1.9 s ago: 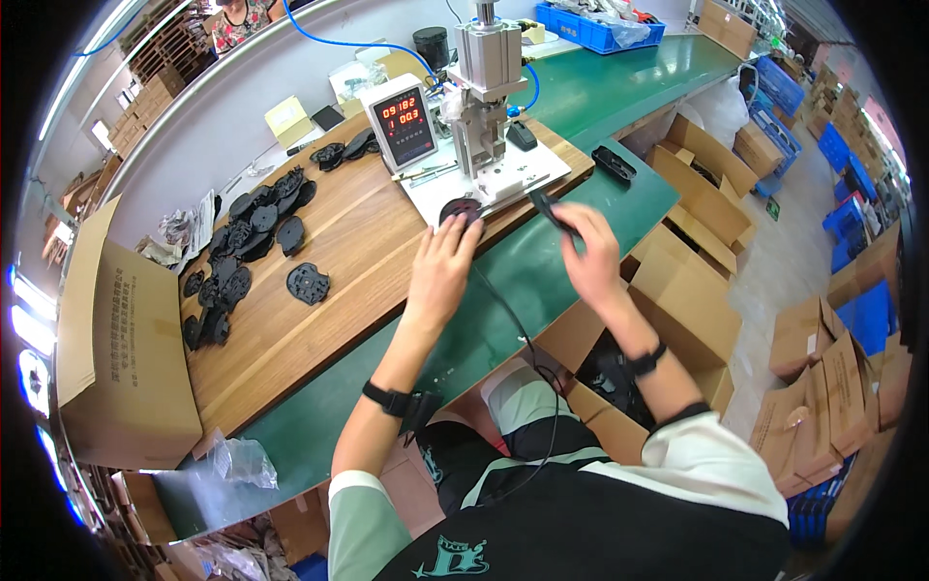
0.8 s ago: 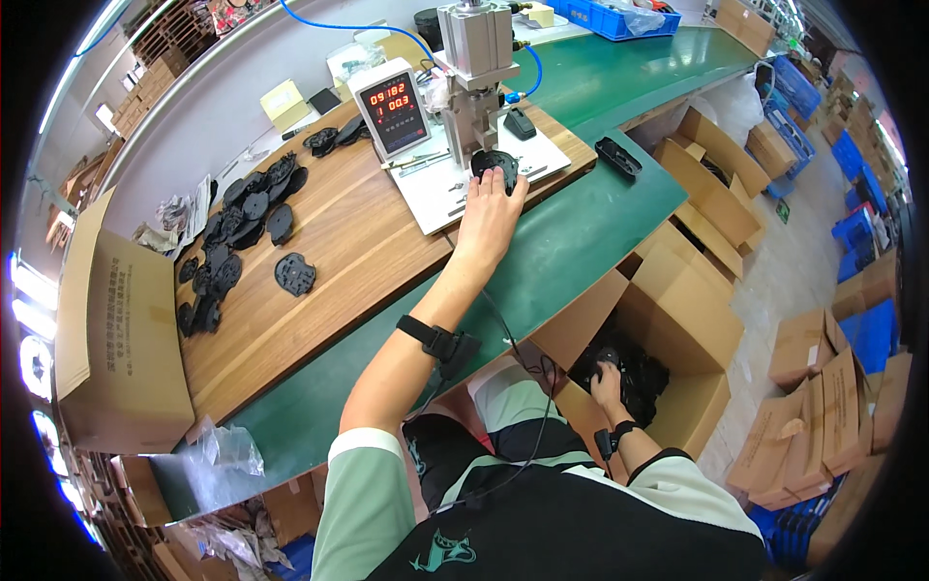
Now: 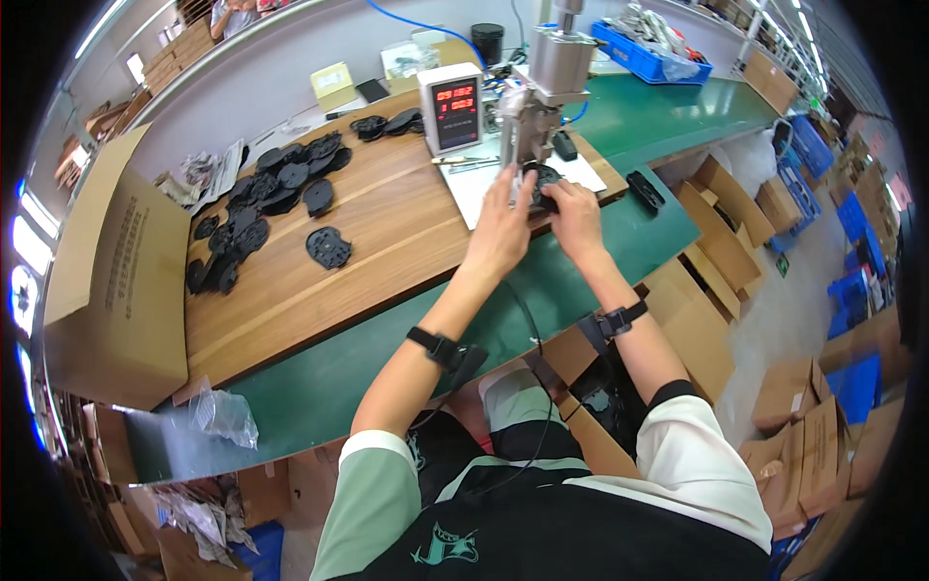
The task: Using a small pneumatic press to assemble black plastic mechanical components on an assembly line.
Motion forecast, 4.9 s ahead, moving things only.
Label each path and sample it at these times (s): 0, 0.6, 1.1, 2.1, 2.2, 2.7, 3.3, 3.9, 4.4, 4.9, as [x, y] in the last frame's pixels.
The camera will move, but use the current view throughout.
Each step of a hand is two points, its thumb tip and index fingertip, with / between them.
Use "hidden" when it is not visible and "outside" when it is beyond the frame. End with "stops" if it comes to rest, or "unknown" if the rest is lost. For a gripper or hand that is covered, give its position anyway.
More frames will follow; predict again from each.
black plastic disc part: [540, 186] [547, 182] [546, 183] [553, 182] [582, 193] [629, 376] [599, 394] hidden hidden hidden
black plastic disc part: [328, 247] [353, 232] [364, 234] [525, 213] [541, 197] [544, 180] [548, 179] [543, 179] [534, 183] [547, 184]
black plastic disc part: [316, 196] [316, 196] [316, 196] [316, 196] [316, 196] [316, 196] [316, 196] [316, 196] [306, 197] [364, 237]
left hand: [516, 218]/[530, 170] [367, 251]/[361, 236] [361, 249]/[356, 238] [514, 250]/[535, 223] [534, 235]/[555, 208] [546, 211]/[562, 184] [548, 214]/[564, 188] [540, 215]/[564, 163] [315, 212]/[301, 199] [372, 240]/[353, 205]
right hand: [555, 209]/[545, 193] [562, 208]/[553, 192] [563, 207]/[551, 191] [571, 202]/[564, 187] [594, 215]/[592, 197] [627, 377]/[631, 367] [596, 399]/[598, 389] [556, 214]/[552, 177] [545, 206]/[536, 186] [559, 210]/[549, 191]

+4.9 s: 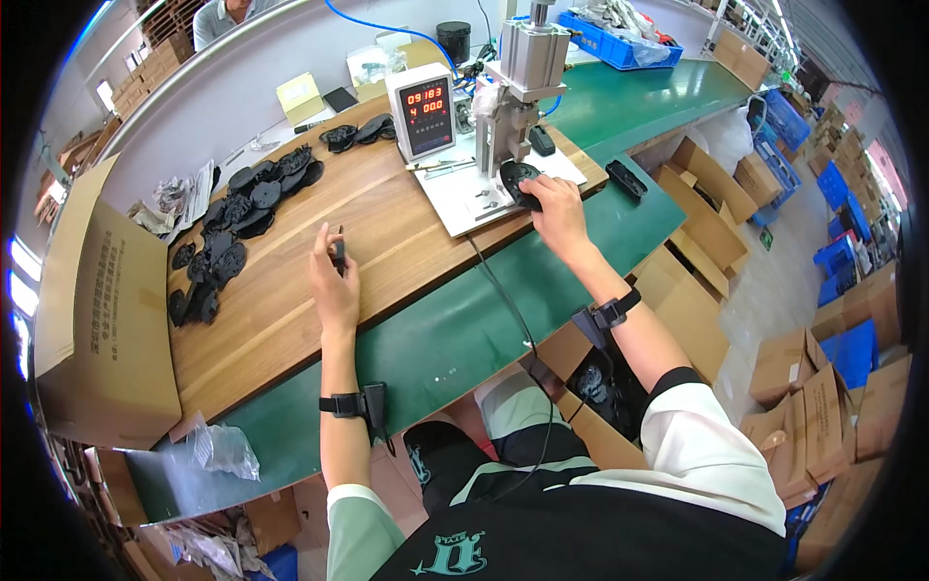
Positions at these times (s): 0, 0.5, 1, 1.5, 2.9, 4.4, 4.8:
black plastic disc part: [521, 182] [519, 179] [603, 251] [611, 376] hidden hidden hidden
black plastic disc part: [338, 254] [352, 237] [521, 183] stops
black plastic disc part: hidden hidden hidden hidden hidden [296, 315] [372, 319]
left hand: [347, 256]/[324, 223] [352, 249]/[344, 227] [515, 214]/[536, 188] [523, 210]/[536, 182] [219, 285]/[185, 282] [301, 352]/[301, 326] [368, 348]/[362, 321]
right hand: [535, 206]/[524, 188] [535, 201]/[524, 184] [609, 269]/[610, 249] [612, 382]/[615, 370] [540, 205]/[525, 186] stops

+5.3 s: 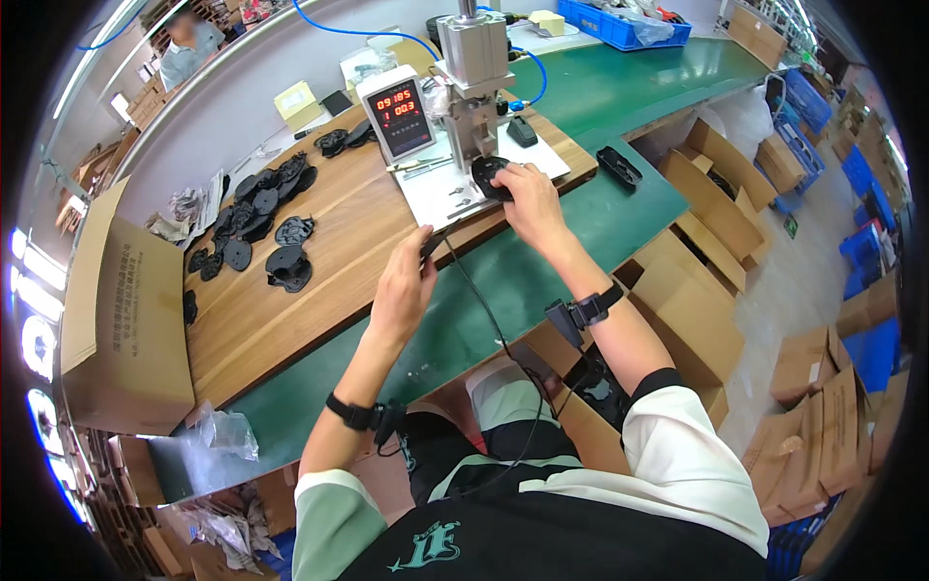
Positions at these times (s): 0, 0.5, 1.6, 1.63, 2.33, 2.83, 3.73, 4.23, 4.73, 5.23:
black plastic disc part: [492, 177] [640, 336] hidden hidden hidden hidden hidden hidden hidden hidden
black plastic disc part: [433, 243] [496, 178] [485, 178] [490, 176] [501, 179] [502, 175] [501, 177] [498, 175] [618, 353] [600, 387]
black plastic disc part: [286, 261] [286, 261] [286, 261] [286, 261] [286, 261] [299, 266] [352, 253] [416, 233] [490, 172] [487, 174]
left hand: [426, 262]/[428, 224] [493, 212]/[512, 190] [494, 215]/[502, 182] [496, 214]/[504, 183] [395, 227]/[383, 198] [310, 261]/[298, 251] [394, 284]/[373, 249] [424, 265]/[436, 235] [496, 202]/[514, 179] [492, 207]/[509, 181]
right hand: [512, 193]/[499, 185] [637, 340]/[637, 324] [585, 348]/[588, 328] [582, 339]/[584, 317] [525, 196]/[511, 177] [523, 196]/[510, 176] [524, 198]/[509, 180] [523, 198]/[510, 179] [615, 359]/[619, 351] [596, 395]/[602, 383]

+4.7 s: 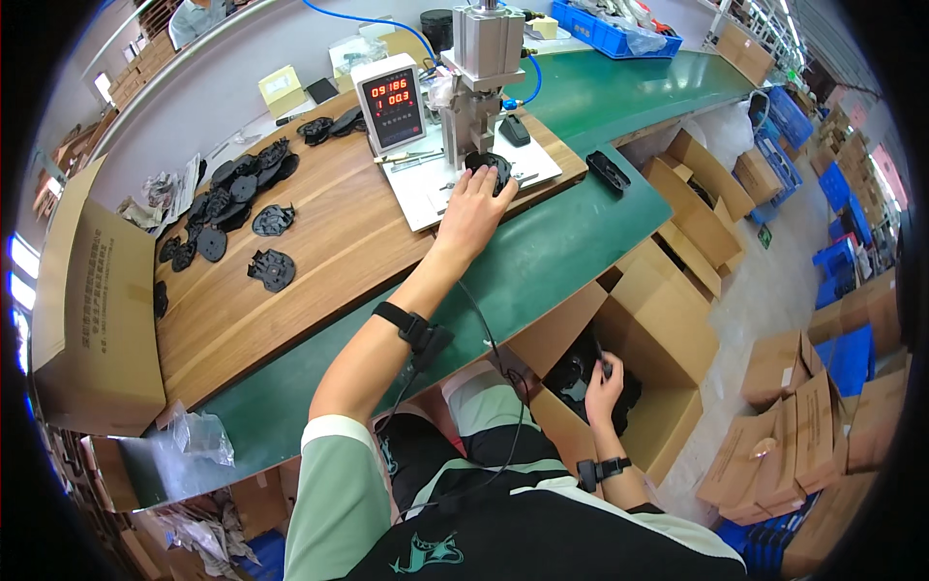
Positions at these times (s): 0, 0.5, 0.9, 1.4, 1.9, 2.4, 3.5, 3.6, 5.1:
black plastic disc part: [601, 356] [579, 389] hidden hidden hidden hidden hidden hidden hidden
black plastic disc part: [488, 170] [483, 172] [482, 173] [492, 181] [487, 178] [483, 175] [600, 330] [601, 333] hidden
black plastic disc part: [271, 269] [271, 269] [271, 269] [271, 269] [293, 261] [335, 269] [487, 174] stops
left hand: [490, 201]/[509, 178] [485, 206]/[504, 180] [485, 206]/[507, 175] [441, 218]/[449, 179] [281, 279]/[283, 268] [355, 304]/[345, 272] [487, 204]/[507, 178] [485, 205]/[507, 179] [374, 192]/[357, 158]
right hand: [598, 362]/[602, 354] [575, 397]/[580, 386] [564, 307]/[572, 278] [509, 196]/[499, 178] [514, 199]/[499, 181] [515, 200]/[499, 181] [600, 345]/[606, 330] [600, 351]/[606, 337] [504, 201]/[491, 180]

